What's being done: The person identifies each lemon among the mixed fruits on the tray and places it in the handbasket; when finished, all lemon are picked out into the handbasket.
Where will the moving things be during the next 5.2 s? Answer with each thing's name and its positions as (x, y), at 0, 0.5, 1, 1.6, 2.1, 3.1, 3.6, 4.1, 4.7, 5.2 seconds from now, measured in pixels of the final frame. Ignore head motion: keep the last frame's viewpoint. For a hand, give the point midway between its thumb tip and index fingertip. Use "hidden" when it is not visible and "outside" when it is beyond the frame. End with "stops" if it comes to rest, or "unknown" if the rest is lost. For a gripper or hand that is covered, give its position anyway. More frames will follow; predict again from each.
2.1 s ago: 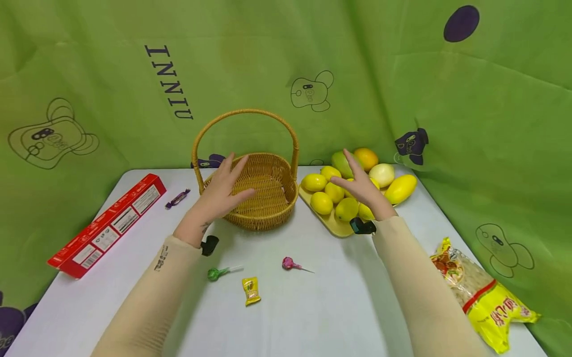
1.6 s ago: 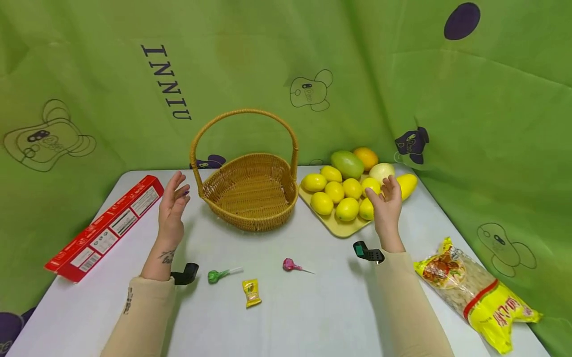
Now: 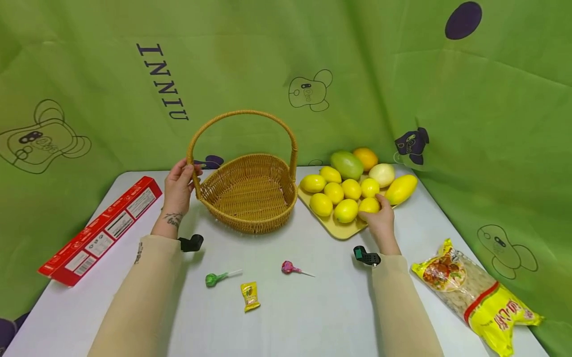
yellow lemon: (369, 207) (348, 193) (278, 201) (234, 208) stops
yellow lemon: (346, 211) (346, 211) (346, 211) (346, 211) (346, 211) (347, 213) (352, 209) (324, 199) (267, 197) (267, 213)
right hand: (372, 204) (347, 192) (275, 198) (280, 190) (343, 189) (346, 211) (349, 205) (323, 194) (262, 193) (282, 184)

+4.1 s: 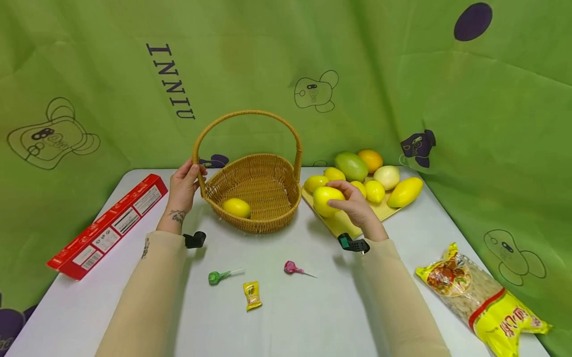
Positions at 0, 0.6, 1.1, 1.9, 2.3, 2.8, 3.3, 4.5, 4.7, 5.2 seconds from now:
yellow lemon: (328, 200) (271, 197) (272, 213) stops
yellow lemon: (326, 205) (326, 205) (326, 205) (326, 205) (326, 205) (328, 206) (331, 201) (232, 202) stops
right hand: (326, 195) (266, 193) (286, 184) (329, 193) (325, 197) (324, 203) (328, 198) (256, 187) (271, 186) (330, 181)

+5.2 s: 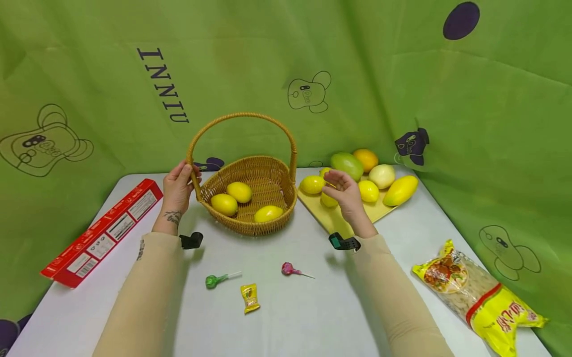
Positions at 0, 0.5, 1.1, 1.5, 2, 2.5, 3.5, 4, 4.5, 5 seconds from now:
yellow lemon: (329, 197) (329, 197) (331, 195) (330, 195) (331, 187) (288, 196) (264, 203) stops
right hand: (325, 181) (335, 188) (328, 190) (327, 192) (328, 186) (282, 194) (284, 186) (347, 171) (347, 182) (346, 188)

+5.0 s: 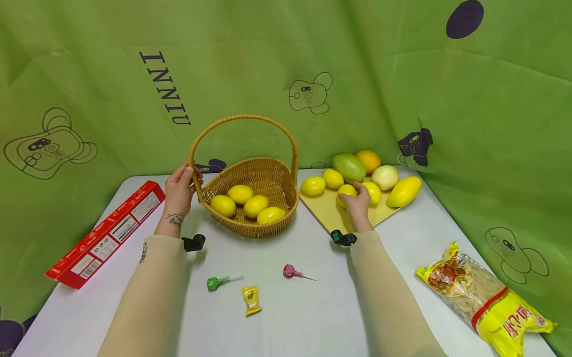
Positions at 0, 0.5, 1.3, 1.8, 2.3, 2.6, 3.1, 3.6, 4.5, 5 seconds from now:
yellow lemon: (347, 195) (337, 186) (256, 211) (243, 210) stops
yellow lemon: (373, 193) (373, 193) (373, 193) (373, 193) (373, 193) (373, 193) (369, 192) (369, 189) (294, 191) (282, 202)
right hand: (348, 189) (336, 181) (253, 198) (281, 190) (336, 175) (364, 169) (372, 181) (370, 184) (292, 187) (296, 185)

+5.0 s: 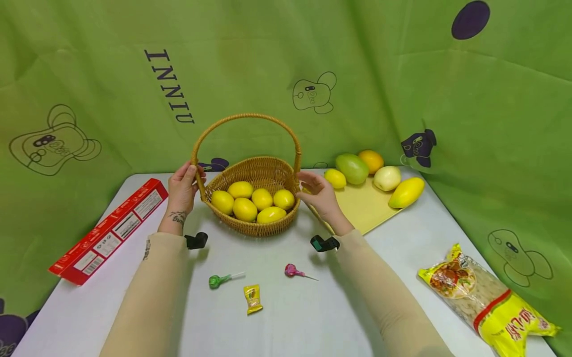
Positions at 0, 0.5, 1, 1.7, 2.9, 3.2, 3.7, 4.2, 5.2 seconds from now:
yellow lemon: (316, 186) (316, 186) (315, 186) (313, 189) (287, 186) (273, 194) (264, 196) stops
right hand: (298, 184) (319, 177) (318, 180) (311, 188) (289, 186) (281, 183) (319, 171) (340, 169) (329, 180)

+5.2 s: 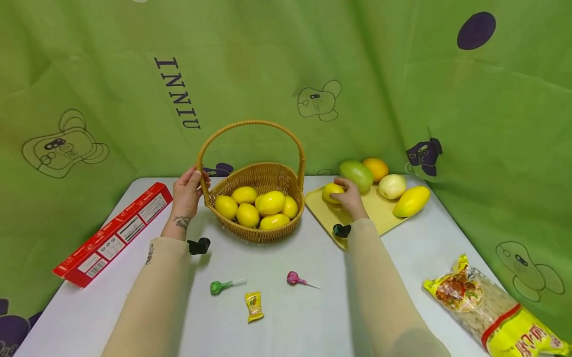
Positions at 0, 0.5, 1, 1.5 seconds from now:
yellow lemon: (333, 192) (320, 187) (275, 210) (275, 203)
right hand: (333, 187) (318, 183) (272, 204) (271, 200)

